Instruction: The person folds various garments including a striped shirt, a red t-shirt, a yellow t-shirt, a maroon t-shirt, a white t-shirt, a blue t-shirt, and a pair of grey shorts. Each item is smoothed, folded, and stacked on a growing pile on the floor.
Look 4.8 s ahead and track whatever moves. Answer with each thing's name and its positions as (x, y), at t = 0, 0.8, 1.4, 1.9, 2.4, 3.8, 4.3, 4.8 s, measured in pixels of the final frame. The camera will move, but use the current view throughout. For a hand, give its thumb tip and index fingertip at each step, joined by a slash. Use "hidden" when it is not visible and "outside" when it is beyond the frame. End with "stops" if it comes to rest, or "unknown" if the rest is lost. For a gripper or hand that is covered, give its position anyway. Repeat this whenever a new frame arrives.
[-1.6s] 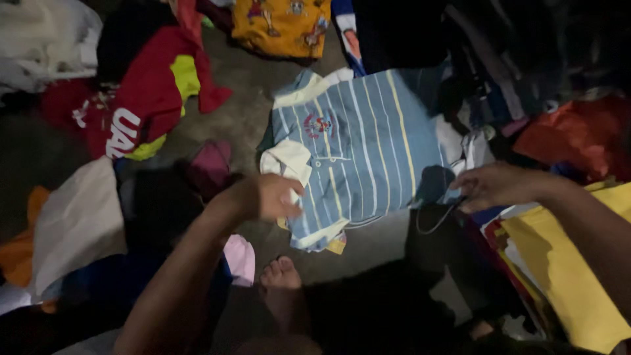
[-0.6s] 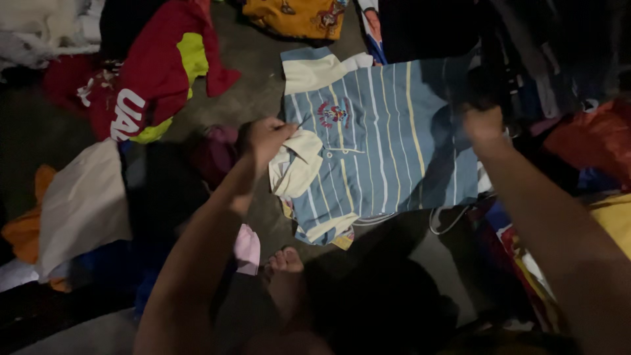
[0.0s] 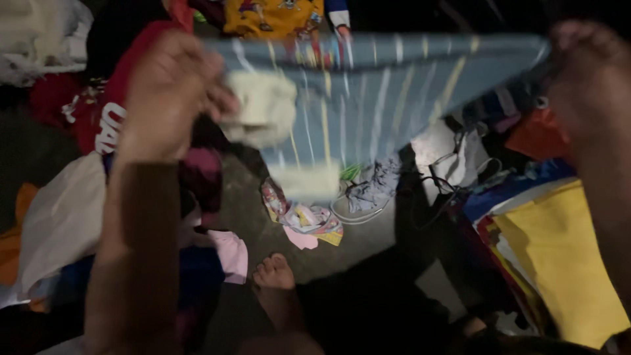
blue striped polo shirt: (365, 99) (354, 134) (357, 139) (365, 141) (357, 135) (358, 145) stops
left hand: (221, 56)/(217, 51) (269, 187)/(274, 177) (267, 194)/(272, 190) (307, 179)/(318, 178) (268, 157)/(306, 168) (298, 160)/(306, 152) (289, 131)/(287, 117) (277, 116)/(270, 108)
right hand: (569, 49)/(572, 44) (441, 169)/(438, 167) (459, 188)/(459, 190) (335, 149)/(336, 117) (338, 197)/(320, 188) (431, 146)/(416, 121) (329, 136)/(338, 97) (427, 133)/(428, 115)

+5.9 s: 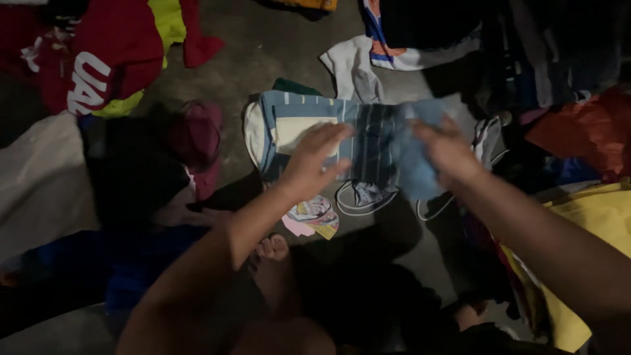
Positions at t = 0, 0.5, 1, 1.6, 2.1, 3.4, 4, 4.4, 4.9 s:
blue striped polo shirt: (357, 140) (320, 126) (322, 122) (441, 175) outside outside outside hidden hidden
left hand: (348, 162)/(347, 127) (297, 134)/(299, 122) (287, 121)/(288, 107) (377, 155)/(401, 156) outside outside outside outside (418, 291)/(430, 228)
right hand: (421, 131)/(432, 122) (361, 109)/(359, 98) (359, 123)/(365, 122) (414, 279)/(408, 275) outside outside outside outside/(550, 320) (392, 253)/(370, 202)

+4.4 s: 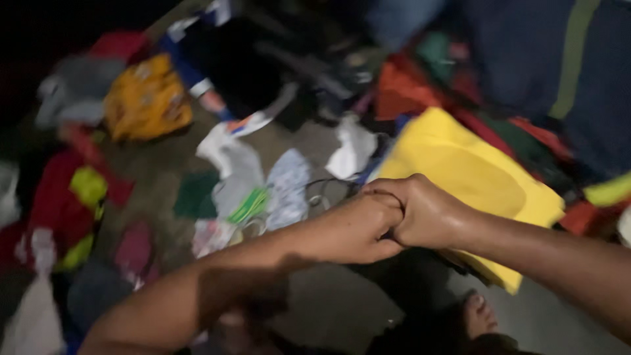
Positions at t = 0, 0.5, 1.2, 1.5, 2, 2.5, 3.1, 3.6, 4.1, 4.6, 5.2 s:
red t-shirt with white lettering: (54, 202) (54, 202) (54, 202) (54, 202) (135, 190) (254, 145) (198, 179) (207, 166) (251, 134) (230, 134) (217, 143)
left hand: (397, 251)/(396, 234) (236, 223)/(244, 185) (169, 204)/(163, 210) (104, 217)/(85, 207) (227, 207)/(218, 186) (190, 171)/(167, 124) (159, 115)/(164, 107) (111, 127)/(120, 108) (95, 178)/(64, 175) (116, 135)/(103, 90) (188, 166)/(176, 145)
right hand: (391, 231)/(358, 198) (207, 209)/(179, 187) (168, 190)/(164, 209) (152, 205)/(149, 217) (154, 175)/(145, 186) (228, 147)/(209, 146) (301, 187)/(278, 169) (279, 123)/(249, 92) (359, 51)/(343, 47) (310, 51)/(289, 56) (227, 158)/(215, 147)

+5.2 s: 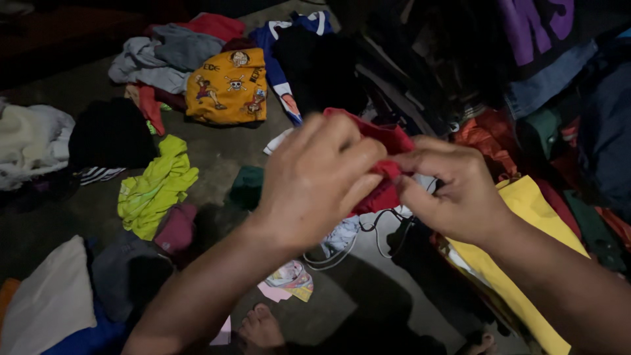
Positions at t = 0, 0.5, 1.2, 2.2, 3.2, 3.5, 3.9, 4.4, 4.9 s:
red t-shirt with white lettering: (380, 163) (385, 159) (383, 129) (349, 164) (354, 161) (337, 141) (356, 164) (335, 143) (327, 122)
left hand: (370, 181)/(370, 159) (396, 142)/(393, 124) (379, 88)/(385, 64) (318, 181)/(341, 164) (285, 170)/(276, 150) (325, 112)/(329, 105) (350, 129)/(359, 127) (270, 56)/(275, 28) (241, 63)/(232, 40)
right hand: (400, 183)/(387, 168) (420, 192)/(402, 156) (388, 195)/(396, 159) (362, 196)/(353, 182) (441, 162)/(449, 151) (371, 106)/(376, 100) (329, 178)/(319, 162) (399, 152)/(372, 138) (403, 145)/(389, 140)

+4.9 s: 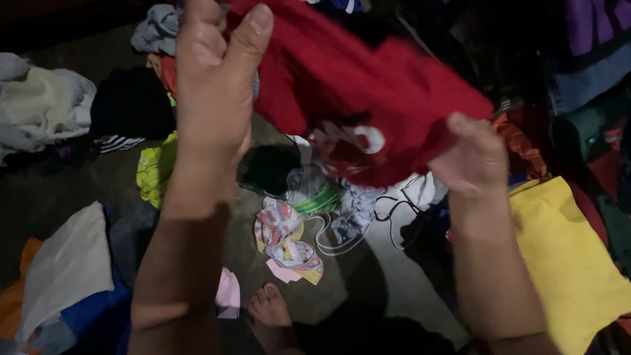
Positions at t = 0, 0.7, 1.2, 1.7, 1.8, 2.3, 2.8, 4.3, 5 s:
red t-shirt with white lettering: (360, 99) (344, 92) (352, 134) (358, 153) (356, 153) (359, 151) (366, 142) outside outside
left hand: (265, 21)/outside outside (347, 267)/(359, 264) (355, 293)/(360, 290) (363, 297)/(375, 293) (383, 227)/(402, 220) (368, 210)/(384, 184) (512, 185)/(511, 199) outside
right hand: (439, 129)/(423, 121) (401, 73)/(395, 62) (380, 175)/(371, 172) (382, 154)/(370, 140) (381, 161)/(379, 146) (400, 230)/(385, 216) (384, 220)/(381, 227) outside outside

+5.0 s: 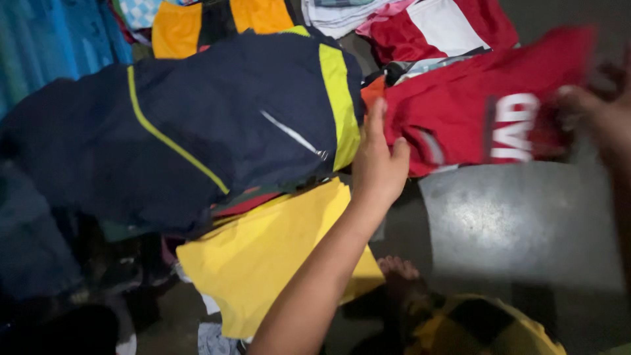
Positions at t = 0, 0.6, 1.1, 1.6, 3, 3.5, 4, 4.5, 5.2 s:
red t-shirt with white lettering: (483, 108) (494, 94) (392, 246) hidden hidden hidden hidden hidden hidden
left hand: (407, 142)/(388, 103) (453, 145)/(458, 103) outside outside outside outside outside outside outside
right hand: (569, 91)/(585, 79) (462, 119)/(487, 72) outside outside outside outside outside outside outside

